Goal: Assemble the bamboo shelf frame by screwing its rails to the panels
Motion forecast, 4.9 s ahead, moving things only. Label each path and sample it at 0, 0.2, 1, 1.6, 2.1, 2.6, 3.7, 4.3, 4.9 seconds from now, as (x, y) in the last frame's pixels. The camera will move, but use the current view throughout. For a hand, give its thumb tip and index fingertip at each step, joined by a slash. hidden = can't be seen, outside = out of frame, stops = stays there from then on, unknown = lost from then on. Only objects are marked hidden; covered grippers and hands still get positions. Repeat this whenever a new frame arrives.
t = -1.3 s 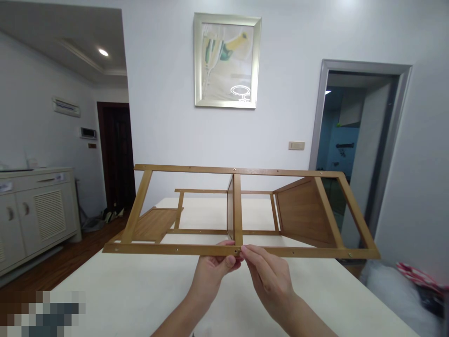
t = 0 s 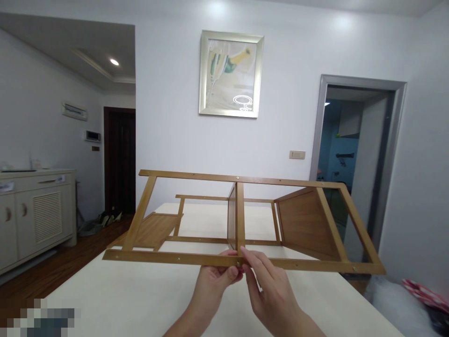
right hand: (250, 268)/(240, 249) (251, 268)/(240, 252) (243, 265)/(239, 266) (244, 267)/(235, 262) (245, 268)/(236, 258) (245, 268)/(234, 258) (244, 267)/(236, 262) (244, 266)/(239, 267) (244, 266)/(239, 267)

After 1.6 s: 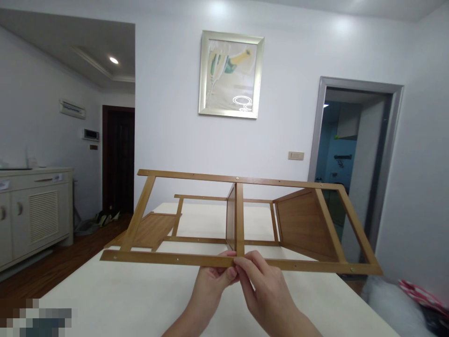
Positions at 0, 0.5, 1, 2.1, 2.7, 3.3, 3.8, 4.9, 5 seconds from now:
bamboo shelf frame: (234, 219) (234, 219) (234, 220) (234, 221) (234, 220) (234, 220) (235, 221) (240, 241) (239, 241)
left hand: (236, 268)/(235, 254) (236, 267)/(235, 254) (237, 269)/(237, 255) (236, 268)/(236, 255) (237, 269)/(236, 255) (237, 269)/(236, 256) (236, 271)/(236, 257) (234, 284)/(239, 282) (234, 284)/(237, 282)
right hand: (243, 268)/(234, 262) (244, 268)/(234, 259) (243, 269)/(233, 258) (243, 268)/(235, 263) (242, 267)/(237, 268) (242, 267)/(238, 267) (246, 271)/(241, 276) (256, 304)/(252, 309) (258, 301)/(261, 312)

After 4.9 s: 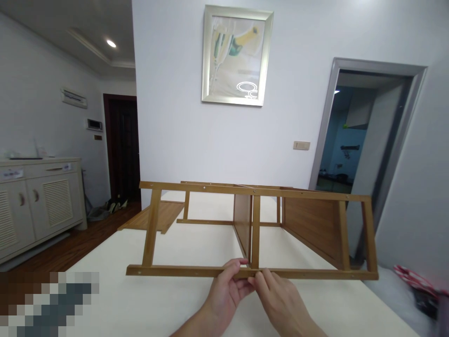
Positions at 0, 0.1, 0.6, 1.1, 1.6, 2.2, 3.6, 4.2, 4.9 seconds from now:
metal hex key: hidden hidden hidden hidden (265, 309) (256, 299) (255, 298) (258, 299) (257, 301)
left hand: (240, 262)/(244, 261) (240, 262)/(243, 261) (240, 263)/(243, 264) (240, 266)/(249, 274) (244, 270)/(250, 274) (244, 270)/(250, 274) (245, 273)/(250, 274) stops
right hand: (261, 279)/(257, 283) (263, 276)/(266, 286) (265, 289)/(252, 277) (269, 296)/(269, 305) (274, 296)/(266, 289) (265, 316)/(258, 313) (261, 315)/(252, 310) (262, 299)/(265, 310) (268, 312)/(267, 320)

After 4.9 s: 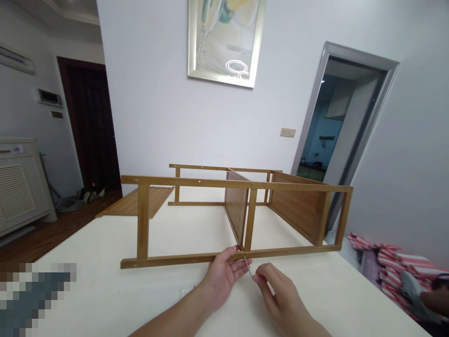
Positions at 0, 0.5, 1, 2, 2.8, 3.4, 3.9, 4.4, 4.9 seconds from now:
right hand: (259, 275)/(258, 281) (261, 277)/(249, 275) (262, 285)/(247, 271) (250, 269)/(244, 272) (253, 283)/(246, 280) (250, 275)/(252, 283) (252, 267)/(250, 277) (250, 267)/(249, 277) (253, 272)/(257, 285)

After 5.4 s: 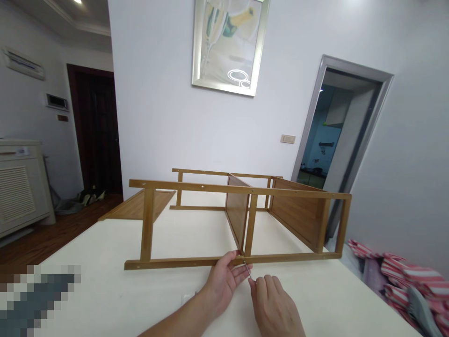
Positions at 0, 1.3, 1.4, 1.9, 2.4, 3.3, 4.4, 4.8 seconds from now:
right hand: (254, 281)/(254, 295) (247, 269)/(247, 282) (248, 270)/(247, 278) (258, 284)/(249, 284) (255, 281)/(245, 281) (252, 270)/(252, 283) (258, 286)/(249, 279) (259, 288)/(246, 269)

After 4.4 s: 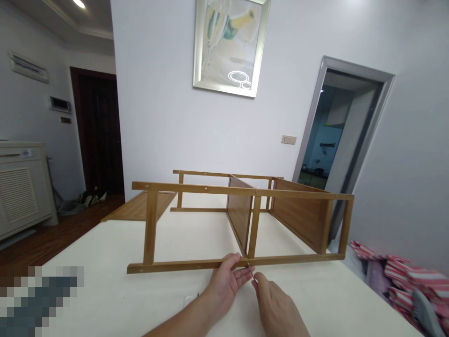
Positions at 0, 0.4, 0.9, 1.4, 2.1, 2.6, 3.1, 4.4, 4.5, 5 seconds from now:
bamboo shelf frame: (242, 215) (242, 214) (242, 215) (242, 215) (244, 215) (249, 214) (249, 212) (244, 205) (246, 204) (247, 203)
metal hex key: (252, 273) (252, 272) (251, 271) (251, 272) (255, 263) (254, 239) (251, 229) (253, 218) (258, 218) (244, 227)
left hand: (240, 253)/(237, 256) (241, 254)/(236, 256) (241, 253)/(237, 257) (241, 254)/(238, 257) (247, 255)/(242, 259) (250, 255)/(253, 259) (208, 305)/(200, 316) (184, 264)/(189, 271) (192, 268)/(194, 277) (208, 271)/(209, 276)
right hand: (261, 288)/(251, 281) (262, 290)/(249, 271) (251, 266)/(252, 264) (250, 268)/(247, 271) (258, 269)/(260, 280) (256, 238)/(250, 242) (256, 231)/(251, 233) (257, 220)/(255, 224) (261, 220)/(259, 224) (247, 230)/(246, 234)

